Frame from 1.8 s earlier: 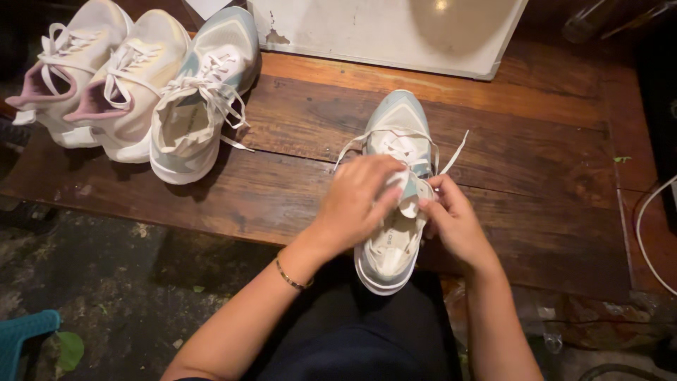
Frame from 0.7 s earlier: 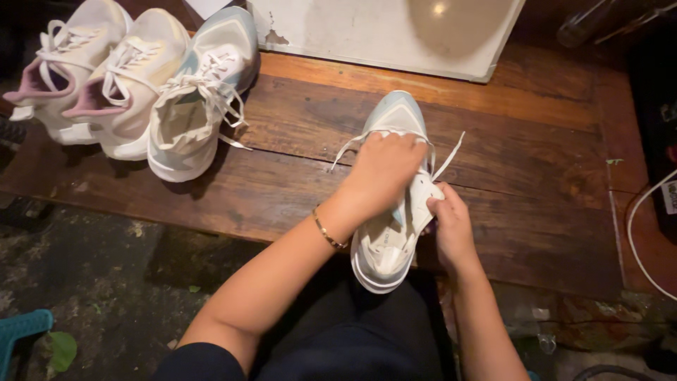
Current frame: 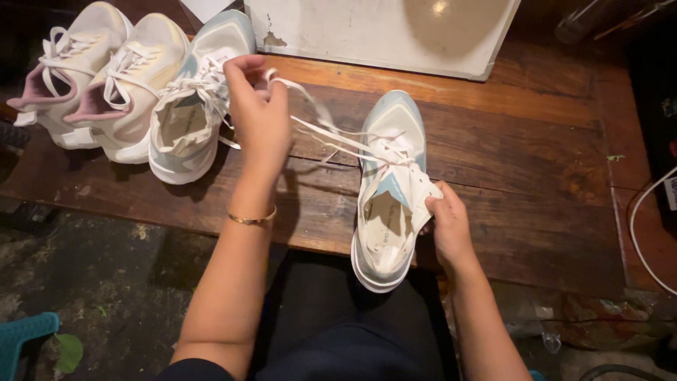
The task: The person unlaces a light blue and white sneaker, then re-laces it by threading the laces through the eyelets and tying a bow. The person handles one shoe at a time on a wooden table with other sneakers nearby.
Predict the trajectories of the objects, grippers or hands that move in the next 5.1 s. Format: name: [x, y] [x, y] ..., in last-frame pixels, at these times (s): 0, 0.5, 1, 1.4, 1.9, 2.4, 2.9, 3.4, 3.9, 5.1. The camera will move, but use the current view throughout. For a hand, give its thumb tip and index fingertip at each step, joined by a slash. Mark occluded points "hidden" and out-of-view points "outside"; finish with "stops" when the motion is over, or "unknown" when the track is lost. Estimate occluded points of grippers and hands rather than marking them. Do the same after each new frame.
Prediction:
white shoelace: [333, 133] [334, 149] [389, 159] [444, 153] [396, 158] [409, 162] [385, 159] [390, 162] [395, 166] [410, 166]
left hand: [276, 81]/[260, 59] [392, 184]/[382, 170] [363, 185]/[353, 169] [359, 192]/[372, 160] [359, 190]/[369, 152] [358, 187]/[373, 162] [358, 191]/[359, 155] [358, 190]/[357, 156] [359, 189]/[358, 159] [379, 187]/[376, 146]
right hand: [429, 199]/[422, 199] [402, 174]/[399, 160] [448, 142]/[452, 151] [553, 151]/[555, 155] [424, 169]/[426, 150] [465, 163]/[454, 161] [409, 177]/[409, 163] [407, 183]/[412, 179] [420, 177]/[422, 162] [419, 192]/[426, 178]

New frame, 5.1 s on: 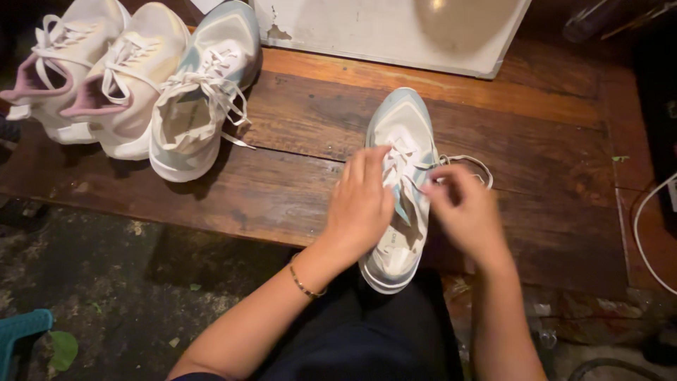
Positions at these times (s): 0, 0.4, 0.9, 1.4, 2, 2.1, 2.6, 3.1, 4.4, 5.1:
light blue and white sneaker: [399, 190] [398, 192] [398, 190] [399, 190] [400, 192] [398, 193] [394, 191] [395, 190] [388, 203] [393, 202]
white shoelace: [421, 166] [439, 172] [439, 171] [417, 159] [415, 155] [415, 153] [356, 155] [359, 162] [302, 151] [364, 167]
left hand: [389, 187]/[387, 146] [402, 176]/[399, 159] [394, 187]/[394, 164] [406, 112]/[394, 123] [386, 159]/[383, 114] [403, 179]/[395, 129] [353, 109]/[358, 104] [367, 173]/[353, 131] [393, 165]/[390, 149] [357, 131]/[348, 132]
right hand: [428, 192]/[435, 178] [414, 200]/[428, 197] [425, 197]/[427, 193] [426, 199]/[426, 187] [429, 125]/[421, 125] [434, 119]/[426, 118] [398, 160]/[397, 154] [418, 161]/[415, 148] [409, 195]/[418, 179] [424, 191]/[428, 184]

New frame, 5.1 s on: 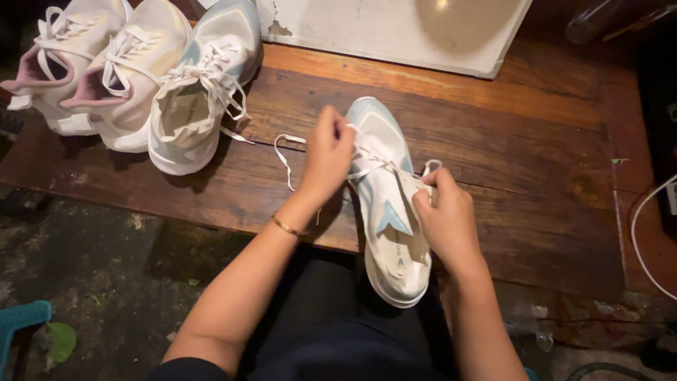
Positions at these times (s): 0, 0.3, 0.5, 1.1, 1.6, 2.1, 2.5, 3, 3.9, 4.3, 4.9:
light blue and white sneaker: [389, 200] [391, 201] [390, 200] [387, 200] [388, 200] [386, 201] [387, 200] [384, 201] [382, 201] [384, 190] [371, 190]
white shoelace: [362, 164] [377, 158] [305, 144] [347, 170] [299, 145] [317, 157] [308, 158] [332, 170] [315, 185] [297, 149] [385, 150]
left hand: [355, 128]/[346, 129] [380, 151]/[377, 133] [397, 166]/[390, 150] [334, 105]/[337, 107] [390, 172]/[384, 152] [254, 104]/[244, 101] [396, 176]/[386, 159] [317, 134]/[306, 139] [274, 121]/[263, 122] [387, 191]/[371, 159] [376, 151]/[362, 152]
right hand: [420, 190]/[425, 183] [418, 190]/[424, 185] [421, 189]/[426, 181] [424, 190]/[429, 185] [422, 189]/[425, 184] [421, 189]/[422, 185] [420, 189]/[423, 184] [419, 189]/[420, 186] [428, 190]/[426, 186] [407, 206]/[408, 204] [395, 183]/[398, 181]

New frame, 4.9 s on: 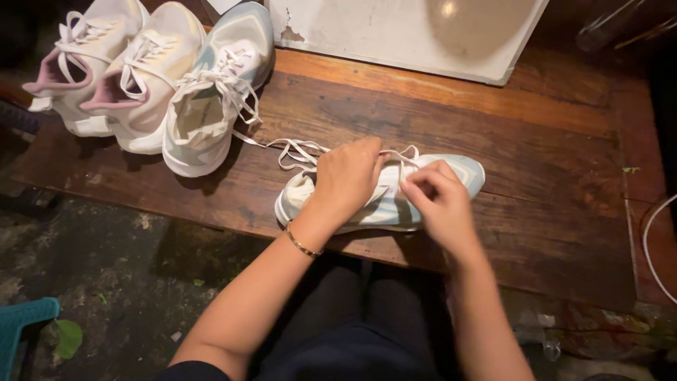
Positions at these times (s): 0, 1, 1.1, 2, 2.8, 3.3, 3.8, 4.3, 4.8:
white shoelace: [398, 157] [409, 192] [403, 197] [392, 208] [401, 210] [396, 226] [406, 229] [420, 231] [410, 253]
left hand: [388, 157]/[374, 157] [385, 151]/[373, 154] [384, 153]/[373, 154] [384, 153]/[372, 153] [381, 148]/[371, 150] [382, 148]/[372, 150] [383, 148]/[374, 148] [390, 151]/[373, 153] [398, 171]/[392, 156]
right hand: [406, 188]/[409, 187] [428, 217]/[425, 217] [422, 175]/[424, 174] [391, 167]/[403, 169] [416, 268]/[418, 274] [390, 176]/[401, 177] [415, 172]/[427, 174] [425, 215]/[429, 216] [406, 168]/[418, 170]

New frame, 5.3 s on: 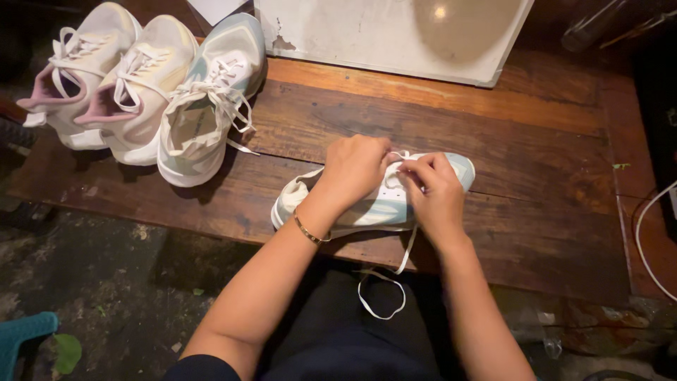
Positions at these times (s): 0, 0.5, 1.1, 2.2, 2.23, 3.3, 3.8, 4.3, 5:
white shoelace: [405, 252] [411, 218] [403, 261] [397, 208] [397, 208] [392, 237] [395, 233] [391, 239] [408, 242]
right hand: [399, 173]/[403, 167] [418, 190]/[414, 185] [392, 167]/[405, 172] [395, 240]/[398, 241] [396, 236]/[398, 236] [394, 172]/[410, 179] [397, 197]/[401, 197] [397, 181]/[404, 184] [462, 176]/[469, 172]

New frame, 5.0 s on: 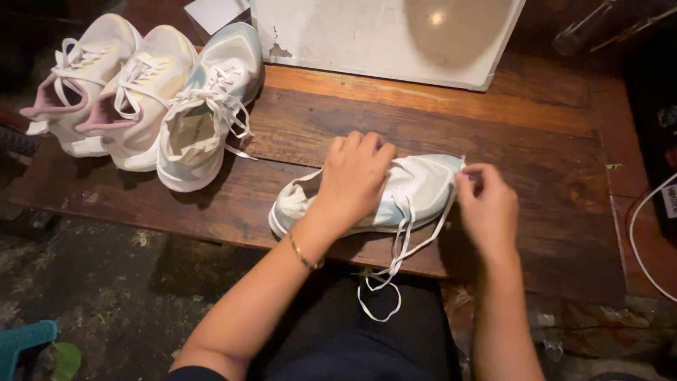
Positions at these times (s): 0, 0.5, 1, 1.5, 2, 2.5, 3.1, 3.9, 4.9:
white shoelace: [404, 243] [402, 236] [389, 207] [396, 228] [403, 216] [397, 185] [412, 183] [392, 180] [398, 179]
left hand: [386, 168]/[388, 157] [393, 193]/[394, 190] [362, 99]/[366, 100] [392, 176]/[397, 156] [404, 188]/[403, 184] [382, 129]/[383, 125] [404, 193]/[402, 186] [397, 152]/[394, 150] [394, 197]/[399, 155]
right hand: [456, 178]/[463, 174] [421, 185]/[415, 168] [413, 190]/[413, 175] [411, 172]/[414, 167] [452, 152]/[446, 146] [406, 196]/[408, 193] [426, 164]/[429, 159] [405, 195]/[403, 192] [405, 191]/[405, 189]

